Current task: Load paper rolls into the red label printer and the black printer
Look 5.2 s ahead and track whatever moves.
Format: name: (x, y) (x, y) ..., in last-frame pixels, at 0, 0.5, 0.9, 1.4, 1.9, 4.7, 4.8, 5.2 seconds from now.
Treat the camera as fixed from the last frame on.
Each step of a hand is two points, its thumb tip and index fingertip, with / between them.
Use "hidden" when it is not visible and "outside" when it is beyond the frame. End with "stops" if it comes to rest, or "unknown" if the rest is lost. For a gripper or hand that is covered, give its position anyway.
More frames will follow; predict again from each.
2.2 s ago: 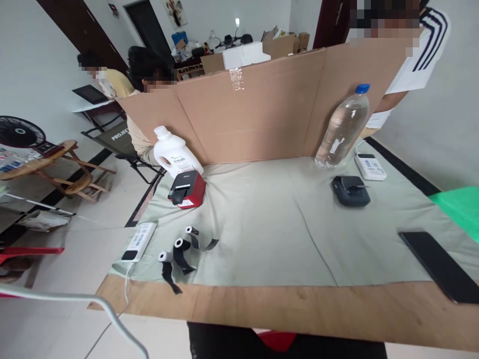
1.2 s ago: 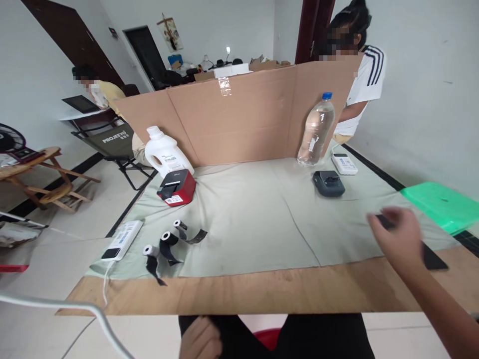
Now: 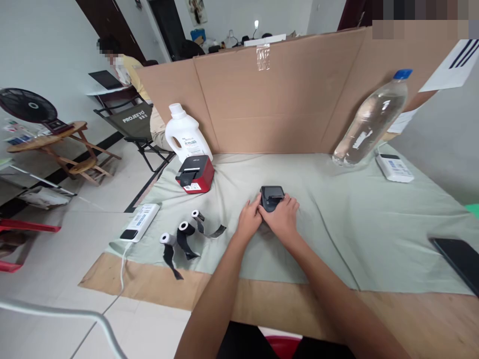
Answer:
thin black paper roll: (198, 219) (198, 219) (198, 219) (198, 219) (198, 219) (267, 181) (269, 186) (270, 193)
right hand: (260, 205)/(283, 194) (282, 198)/(289, 186) (284, 193)/(282, 182) (282, 194)/(282, 182) (283, 198)/(284, 182) (269, 184)/(266, 182) (273, 187)/(270, 186) (277, 194)/(273, 197)

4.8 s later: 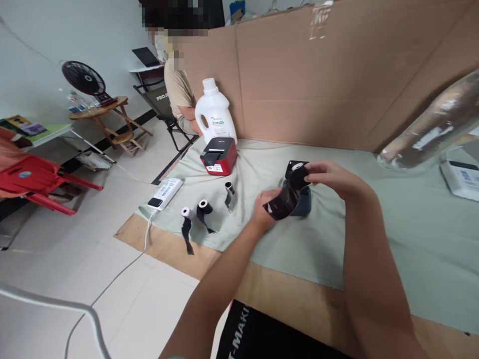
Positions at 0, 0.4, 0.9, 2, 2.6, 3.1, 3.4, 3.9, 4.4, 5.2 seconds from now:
black portable printer: (300, 197) (296, 198) (298, 195) (298, 195) (296, 194) (296, 194) (296, 194) (296, 196) (295, 198) (381, 193)
thin black paper roll: (299, 177) (296, 187) (296, 187) (296, 184) (294, 185) (295, 186) (295, 187) (296, 190) hidden hidden
thin black paper roll: (230, 191) (230, 191) hidden (218, 201) stops
left hand: (282, 202)/(284, 191) (277, 201)/(282, 186) (244, 183)/(243, 173) (218, 195)/(210, 190) (280, 194)/(283, 189) (279, 196)/(283, 189) (278, 197)/(283, 190) (278, 197)/(283, 189) (278, 197)/(283, 189) (285, 208)/(283, 194)
right hand: (304, 179)/(300, 178) (303, 189)/(298, 191) (304, 188)/(294, 186) (303, 186)/(293, 178) (302, 183)/(293, 178) (303, 187)/(294, 180) (302, 185)/(295, 184) (305, 175)/(298, 173) (301, 191)/(298, 184) (370, 195)/(387, 178)

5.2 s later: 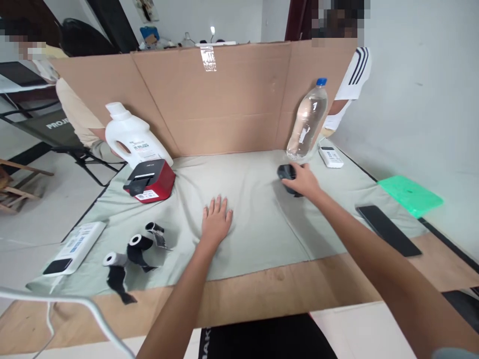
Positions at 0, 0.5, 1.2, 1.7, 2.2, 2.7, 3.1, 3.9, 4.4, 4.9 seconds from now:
black portable printer: (290, 177) (315, 177) stops
red label printer: (151, 181) (151, 181) (151, 181) (149, 178) (207, 183) (230, 190) (232, 192) stops
left hand: (229, 211)/(226, 199) (230, 212)/(227, 200) (116, 194)/(110, 187) (131, 188)/(135, 180) (192, 203)/(189, 186) (215, 212)/(211, 194) (214, 215)/(213, 197) (212, 213)/(221, 198) (211, 217)/(220, 198) (210, 216)/(220, 198)
right hand: (283, 181)/(289, 166) (305, 176)/(315, 164) (175, 196)/(177, 177) (151, 196)/(168, 171) (210, 204)/(220, 175) (233, 209)/(245, 180) (237, 211)/(248, 181) (239, 211)/(244, 187) (239, 211)/(244, 184) (240, 211)/(249, 181)

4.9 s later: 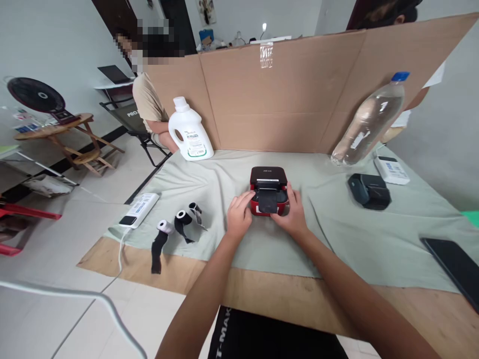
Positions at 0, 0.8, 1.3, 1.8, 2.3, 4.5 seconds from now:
black paper roll with white end: (165, 231) (165, 231) (165, 231) (165, 231) (165, 231) (246, 174)
black paper roll with white end: hidden (267, 192) (269, 185) (272, 184) (266, 177) (209, 196)
right hand: (274, 210)/(289, 181) (277, 181)/(272, 182) (273, 185)/(270, 186) (271, 188)/(271, 188) (269, 178)/(270, 177) (249, 178)/(250, 171)

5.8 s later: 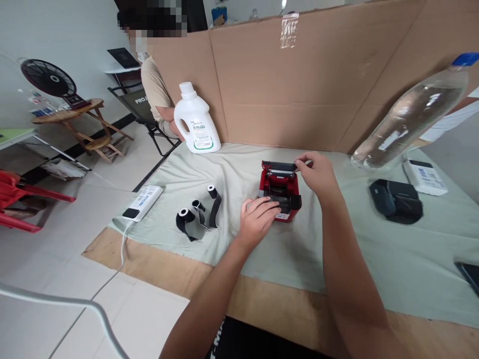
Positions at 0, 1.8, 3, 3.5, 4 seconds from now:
red label printer: (280, 191) (279, 192) (215, 146) (198, 160) (202, 161)
left hand: (274, 212)/(281, 211) (265, 203)/(264, 185) (199, 152)/(200, 142) (185, 160)/(185, 155) (181, 158)/(177, 150)
right hand: (298, 162)/(293, 163) (298, 188)/(294, 177) (216, 166)/(225, 136) unknown

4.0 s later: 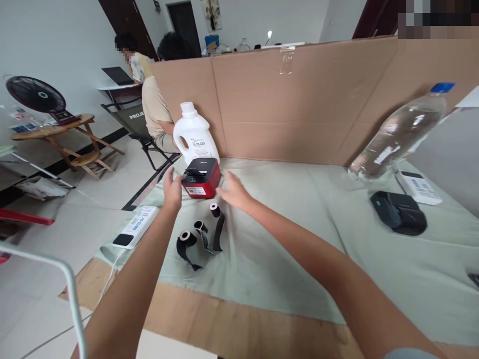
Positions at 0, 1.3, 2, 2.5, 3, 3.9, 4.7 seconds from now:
black portable printer: (399, 212) (289, 215) stops
left hand: (181, 177)/(176, 168) (300, 276)/(301, 255) (284, 260)/(289, 264) (268, 216)/(274, 208) (266, 220)/(273, 210) (264, 221)/(273, 210) (266, 218)/(275, 210)
right hand: (216, 190)/(220, 170) (279, 224)/(299, 205) (303, 216)/(310, 204) (309, 212)/(305, 207) (306, 200)/(300, 209) (304, 202)/(302, 211) (301, 202)/(296, 198)

